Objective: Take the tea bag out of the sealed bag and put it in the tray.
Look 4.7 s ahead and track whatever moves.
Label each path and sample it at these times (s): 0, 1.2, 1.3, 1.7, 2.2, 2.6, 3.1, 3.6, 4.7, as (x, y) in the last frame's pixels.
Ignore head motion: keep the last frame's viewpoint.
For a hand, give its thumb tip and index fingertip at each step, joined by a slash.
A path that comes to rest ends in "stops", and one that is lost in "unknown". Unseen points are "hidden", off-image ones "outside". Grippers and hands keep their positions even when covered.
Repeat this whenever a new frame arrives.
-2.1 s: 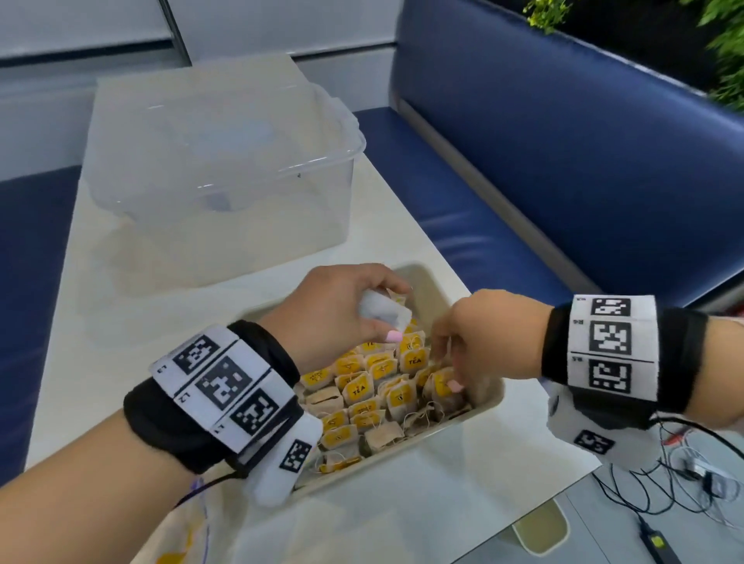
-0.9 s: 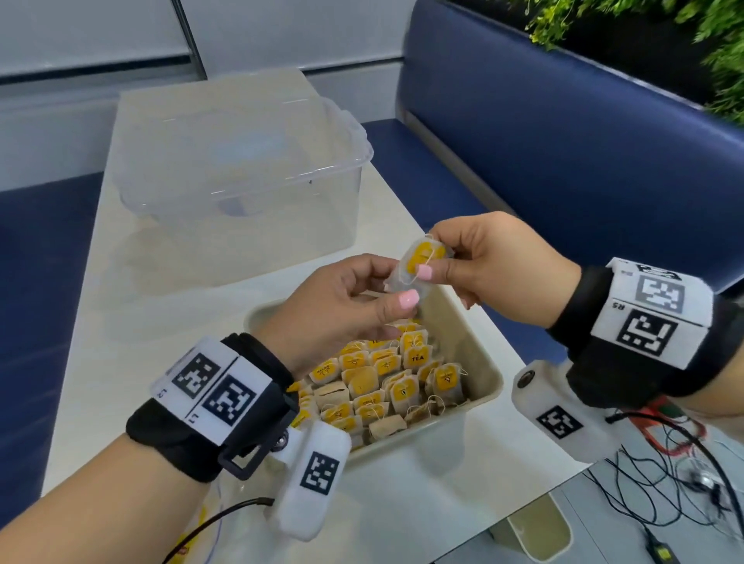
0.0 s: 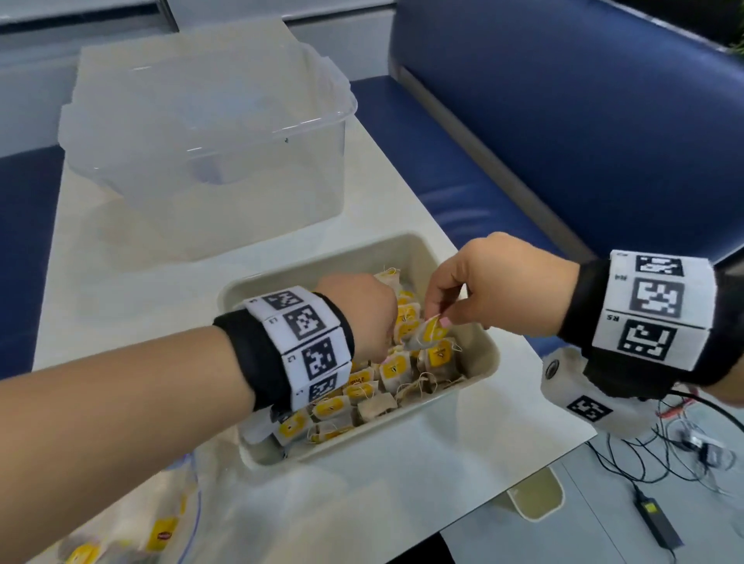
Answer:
clear zip bag with blue seal: (134, 517) (134, 517) (134, 517) (134, 517) (134, 517) (134, 517) (111, 536) (167, 479) (188, 472)
left hand: (389, 339)/(377, 338) (395, 359)/(380, 354) (399, 359)/(387, 350) (397, 358)/(380, 351) (397, 346)/(378, 340) (244, 285)/(239, 278) outside/(96, 507) outside/(72, 471) outside/(0, 510)
right hand: (435, 314)/(427, 318) (420, 361)/(410, 367) (415, 372)/(404, 374) (418, 358)/(405, 365) (419, 371)/(406, 387) (332, 363)/(326, 361) (89, 541)/(71, 525) (89, 543)/(111, 537) (47, 453)/(21, 445)

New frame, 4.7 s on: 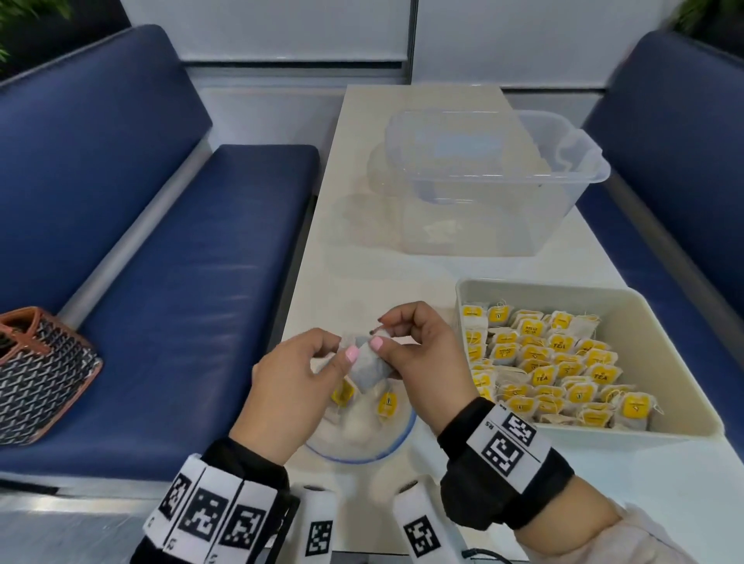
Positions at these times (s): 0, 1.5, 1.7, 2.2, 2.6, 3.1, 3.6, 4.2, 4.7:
tea bag with yellow tag: (367, 365) (480, 296) (511, 263) (564, 191) (576, 270) (563, 318) (558, 338) (505, 402) (496, 404)
tea bag with yellow tag: hidden hidden (446, 279) (518, 316) (514, 306) (510, 296) (491, 321) (477, 310) (465, 300)
left hand: (367, 345)/(354, 356) (482, 288)/(463, 310) (499, 264)/(486, 280) (580, 318)/(571, 310) (523, 295)/(548, 301) (547, 308)/(548, 296) (514, 339)/(523, 327) (509, 332)/(517, 320) (482, 308)/(497, 303)
right hand: (373, 337)/(380, 323) (450, 316)/(454, 254) (484, 272)/(506, 244) (576, 187)/(598, 184) (593, 249)/(577, 241) (538, 293)/(554, 291) (543, 326)/(562, 327) (498, 379)/(503, 380) (480, 387)/(484, 382)

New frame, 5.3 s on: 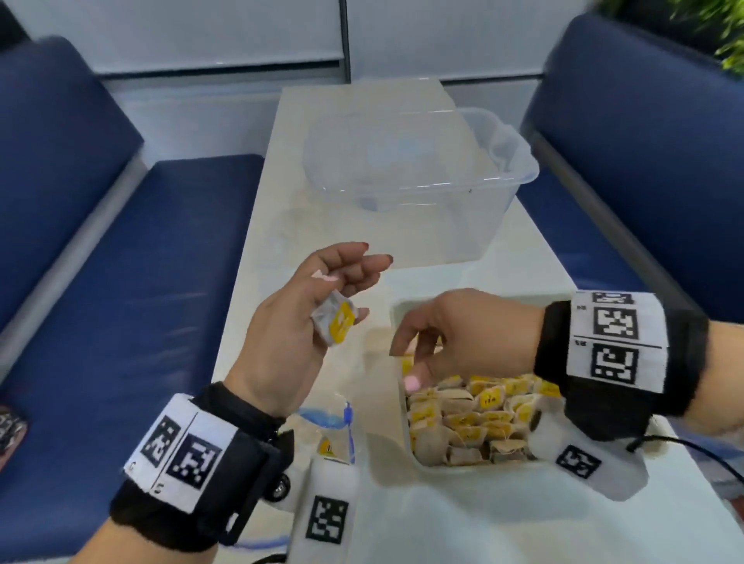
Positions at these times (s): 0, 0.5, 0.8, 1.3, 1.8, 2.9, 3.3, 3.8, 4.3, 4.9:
tea bag with yellow tag: (334, 317) (378, 289) (416, 295) (436, 305) (507, 295) (538, 309) (537, 311) (533, 313) (479, 328) (449, 343)
left hand: (334, 280)/(370, 253) (369, 260)/(384, 221) (439, 315)/(428, 283) (442, 285)/(435, 291) (434, 315)/(440, 321) (441, 331)/(444, 331) (441, 329)/(439, 329) (439, 325)/(438, 328) (436, 313)/(432, 323) (433, 317)/(427, 321)
right hand: (389, 377)/(384, 350) (381, 297)/(390, 284) (420, 277)/(423, 276) (434, 288)/(432, 280) (515, 283)/(525, 279) (548, 298)/(565, 293) (546, 300)/(561, 294) (540, 301)/(555, 295) (487, 311)/(487, 313) (459, 315)/(470, 322)

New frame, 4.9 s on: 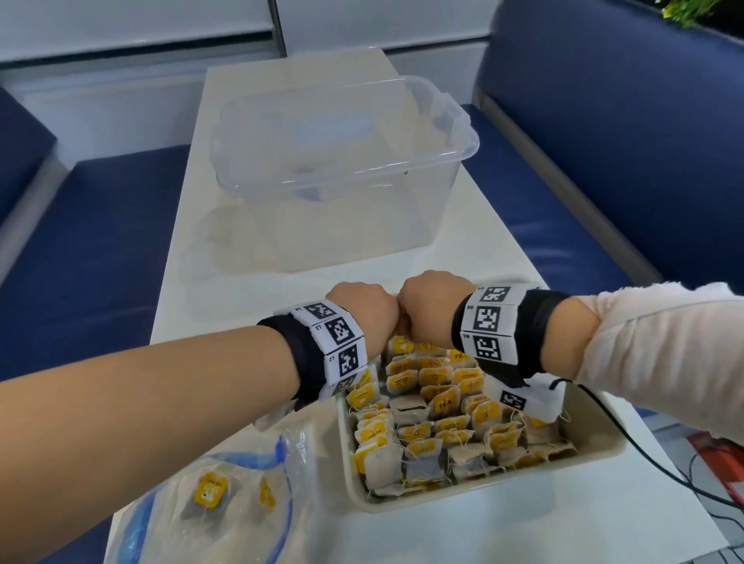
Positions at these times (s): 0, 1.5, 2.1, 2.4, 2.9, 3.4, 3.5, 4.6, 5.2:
clear zip bag with blue seal: (215, 502) (264, 463) (264, 469) (273, 454) (255, 466) (210, 467) (184, 468) stops
tea bag with yellow tag: hidden hidden hidden hidden hidden (192, 508) (159, 517) (46, 542) (171, 428)
tea bag with yellow tag: hidden hidden hidden hidden hidden hidden hidden (86, 452) (129, 521)
left hand: (379, 321)/(374, 326) outside/(195, 479) outside/(175, 465) outside/(196, 471) (124, 535)/(162, 434) (81, 502)/(84, 464) (48, 487)/(62, 448) (119, 431)/(146, 416) (135, 469)/(177, 435)
right hand: (407, 317)/(418, 324) (213, 517)/(213, 471) (240, 505)/(234, 465) (243, 483)/(249, 443) (228, 498)/(211, 487) (171, 515)/(164, 491) (138, 525)/(137, 489) (72, 505)/(15, 529) (201, 370)/(175, 366)

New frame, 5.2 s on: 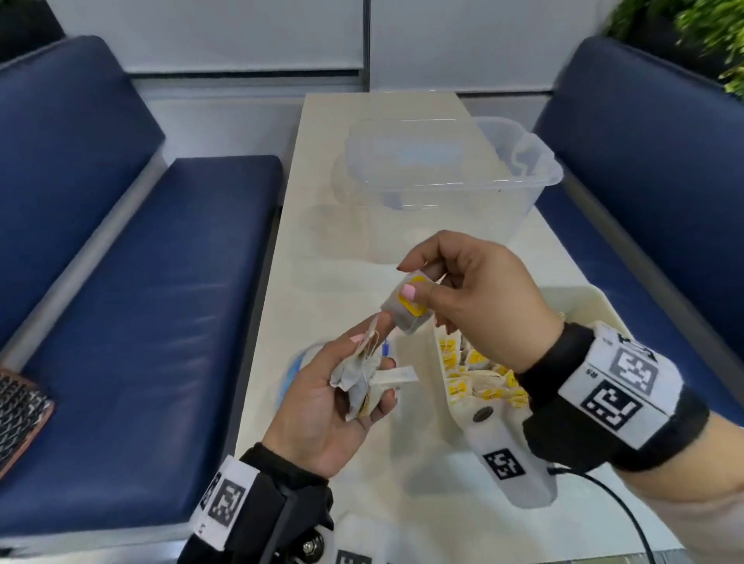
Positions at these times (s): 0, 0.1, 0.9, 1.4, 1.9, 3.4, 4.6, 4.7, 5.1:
tea bag with yellow tag: (409, 301) (425, 299) (512, 291) (559, 399) (553, 411) (548, 415) stops
tea bag with yellow tag: (355, 366) (367, 366) (457, 351) (434, 381) (428, 392) (505, 309) (626, 393) (640, 402) (619, 411)
tea bag with yellow tag: (391, 379) (402, 377) (484, 365) (458, 394) (456, 404) (523, 414) (520, 418) (524, 412) (532, 411)
tea bag with yellow tag: (358, 399) (370, 396) (456, 376) (433, 406) (430, 418) (486, 404) (498, 412) (502, 406) (509, 404)
left hand: (358, 337)/(390, 318) (372, 334)/(408, 307) (462, 322)/(489, 299) (435, 349)/(464, 331) (431, 358)/(460, 342) (453, 314)/(534, 335) (540, 386)/(502, 368) (542, 385)/(505, 365) (551, 385)/(513, 365)
right hand: (399, 285)/(401, 272) (407, 282)/(411, 265) (514, 281)/(517, 275) (562, 378)/(558, 382) (552, 378)/(531, 384) (500, 309)/(505, 306) (628, 364)/(612, 366) (637, 372)/(619, 377) (619, 383)/(602, 388)

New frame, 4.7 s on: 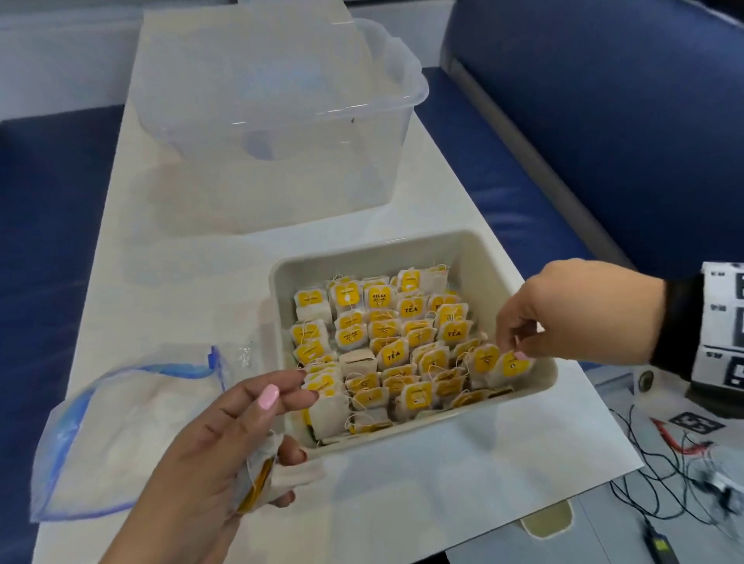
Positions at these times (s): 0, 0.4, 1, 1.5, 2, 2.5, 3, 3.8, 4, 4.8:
tea bag with yellow tag: (509, 367) (494, 375) (485, 382) stops
tea bag with yellow tag: (294, 477) (298, 478) (284, 416) (260, 411) (279, 348) (279, 336) (279, 269) (331, 219) (328, 225) (342, 208)
tea bag with yellow tag: (256, 479) (259, 479) (227, 425) (212, 421) (227, 448) hidden hidden (194, 304) (209, 288) (221, 311)
left hand: (271, 465)/(315, 379) (275, 469)/(320, 381) (230, 392)/(295, 340) (219, 366)/(265, 335) (244, 380)/(268, 348) (280, 323)/(275, 316) (248, 273)/(274, 277) (285, 271)/(274, 245) (298, 258)/(275, 261) (327, 271)/(314, 276)
right hand: (502, 335)/(486, 343) (491, 346)/(477, 352) (410, 333)/(397, 316) (259, 414)/(259, 377) (303, 360)/(292, 363) (314, 317)/(291, 280) (294, 237)/(293, 242) (310, 262)/(305, 233) (304, 268)/(298, 230) (323, 252)/(334, 214)

